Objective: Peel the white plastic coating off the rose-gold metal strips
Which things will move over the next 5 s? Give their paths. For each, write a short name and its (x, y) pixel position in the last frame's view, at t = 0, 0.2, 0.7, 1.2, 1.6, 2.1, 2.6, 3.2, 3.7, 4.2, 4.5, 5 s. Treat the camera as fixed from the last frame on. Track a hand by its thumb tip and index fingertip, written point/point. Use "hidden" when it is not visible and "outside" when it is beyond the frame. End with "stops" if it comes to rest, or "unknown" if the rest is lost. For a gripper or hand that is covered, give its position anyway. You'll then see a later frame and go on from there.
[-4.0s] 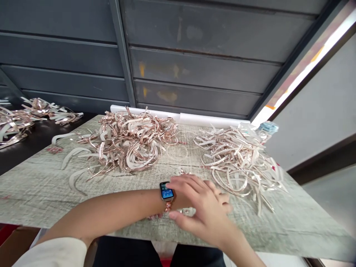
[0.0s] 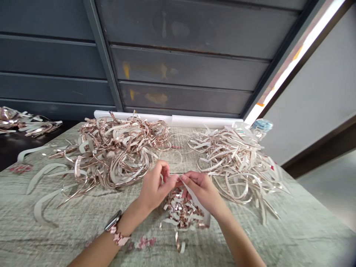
white and rose-gold strip: (199, 205) (203, 212) (173, 181) (190, 175) (195, 180) (187, 191) (187, 184) (199, 182) (203, 190) (197, 188) (196, 179) (207, 170)
left hand: (174, 173)/(170, 173) (178, 178)/(172, 186) (167, 173)/(167, 188) (173, 186)/(176, 199) (183, 197)/(183, 212) (170, 176)/(173, 193) (161, 166)/(164, 184) (189, 191)/(180, 183) (184, 188)/(184, 204) (175, 174)/(174, 189) (173, 170)/(174, 184) (172, 169)/(168, 185)
right hand: (180, 175)/(178, 186) (178, 180)/(176, 191) (177, 192)/(169, 172) (181, 183)/(167, 174) (184, 196)/(169, 171) (196, 177)/(175, 164) (203, 168)/(184, 153) (218, 167)/(200, 149) (192, 179)/(179, 162) (206, 171)/(183, 160) (219, 164)/(196, 151) (246, 159)/(233, 139)

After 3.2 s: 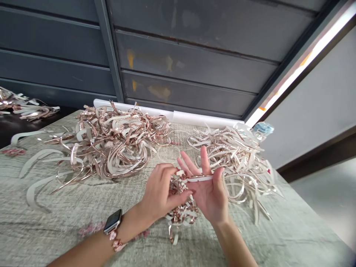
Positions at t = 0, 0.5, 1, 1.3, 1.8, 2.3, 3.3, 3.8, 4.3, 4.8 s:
white and rose-gold strip: (197, 179) (201, 187) (195, 185) (195, 175) (207, 168) (203, 167) (199, 173) (194, 179) (197, 174) (193, 182)
left hand: (187, 187)/(178, 178) (182, 184)/(180, 199) (174, 169)/(172, 184) (173, 165)/(171, 179) (171, 164)/(165, 179) (175, 168)/(174, 170) (183, 181)/(183, 190) (178, 173)/(182, 182) (174, 167)/(179, 173) (190, 186)/(182, 184)
right hand: (218, 165)/(201, 146) (191, 175)/(178, 158) (206, 168)/(184, 155) (220, 162)/(198, 147) (248, 160)/(236, 139) (227, 162)/(206, 148) (191, 169)/(173, 162) (198, 165)/(179, 165) (217, 156)/(197, 153) (204, 163)/(183, 157)

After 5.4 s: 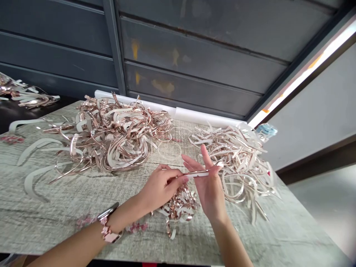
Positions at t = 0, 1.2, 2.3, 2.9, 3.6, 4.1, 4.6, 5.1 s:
white and rose-gold strip: (199, 174) (198, 169) (187, 147) (182, 155) (186, 159) (201, 156) (220, 190) (224, 184)
left hand: (187, 176)/(179, 191) (174, 173)/(172, 180) (177, 175)/(173, 180) (176, 175)/(178, 179) (174, 178)/(176, 181) (181, 172)/(181, 176) (180, 169)/(180, 168) (170, 165)/(173, 166)
right hand: (215, 164)/(200, 146) (182, 170)/(179, 179) (181, 174)/(177, 175) (182, 176)/(179, 174) (184, 180)/(178, 179) (186, 170)/(180, 173) (186, 169)/(184, 172) (194, 167)/(193, 169)

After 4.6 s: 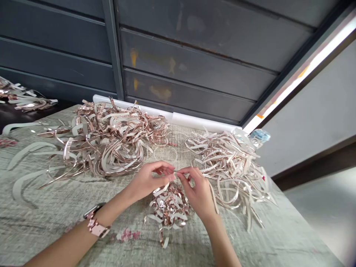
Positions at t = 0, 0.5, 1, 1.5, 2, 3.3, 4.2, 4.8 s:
white and rose-gold strip: (213, 195) (218, 189) hidden hidden hidden (215, 202) (193, 178) (184, 175)
left hand: (174, 173)/(174, 172) (165, 169)/(168, 171) (180, 189)/(173, 187) (179, 192)/(167, 180) (180, 195)/(178, 196) (174, 179)/(166, 174) (175, 185)/(156, 178) (178, 183)/(159, 178)
right hand: (180, 174)/(178, 177) (188, 172)/(187, 174) (199, 166)/(196, 165) (190, 168)/(186, 168) (196, 166)/(189, 167) (180, 177)/(176, 179) (172, 189)/(166, 171) (191, 170)/(179, 163)

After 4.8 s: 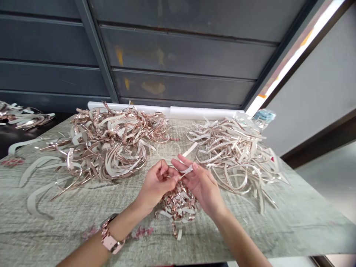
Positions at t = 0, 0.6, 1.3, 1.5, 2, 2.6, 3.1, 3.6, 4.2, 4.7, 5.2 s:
white and rose-gold strip: (188, 169) (195, 163) (215, 140) hidden hidden hidden hidden hidden hidden hidden hidden
white and rose-gold strip: hidden hidden hidden hidden hidden hidden hidden (164, 143) (193, 175) (177, 168) (177, 169)
left hand: (182, 178)/(163, 176) (180, 175)/(162, 174) (177, 184)/(184, 189) (179, 192)/(187, 195) (181, 193)/(185, 197) (185, 191)/(188, 191) (188, 197)/(189, 199) (175, 180)/(180, 182) (167, 167)/(173, 166) (165, 164)/(168, 162) (169, 168)/(174, 166)
right hand: (194, 163)/(181, 157) (207, 154)/(194, 148) (240, 155)/(220, 150) (312, 124)/(276, 119) (245, 120)/(248, 116) (179, 146)/(179, 144) (157, 149)/(156, 142) (171, 147)/(173, 143) (190, 157)/(182, 154) (179, 168)/(171, 165) (178, 170)/(171, 168)

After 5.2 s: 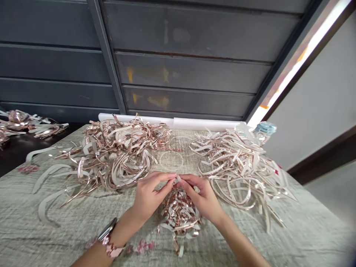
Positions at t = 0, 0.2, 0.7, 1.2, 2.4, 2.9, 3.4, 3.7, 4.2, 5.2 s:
white and rose-gold strip: (179, 180) (201, 228) (199, 225) (202, 225) (200, 222) (201, 225) (176, 188) (174, 162) (176, 168) (179, 170)
left hand: (171, 179)/(176, 177) (172, 184)/(179, 178) (174, 184)/(178, 184) (173, 185)/(170, 184) (172, 183)/(162, 196) (167, 183)/(164, 185) (152, 171)/(151, 186) (157, 177)/(161, 187) (180, 208)/(180, 216) (188, 219)/(186, 231)
right hand: (180, 181)/(173, 179) (183, 185)/(174, 181) (181, 189)/(171, 186) (180, 189)/(172, 195) (178, 186)/(168, 186) (176, 188)/(169, 191) (191, 173)/(183, 170) (189, 186)/(181, 173) (173, 224)/(166, 176) (191, 202)/(166, 191)

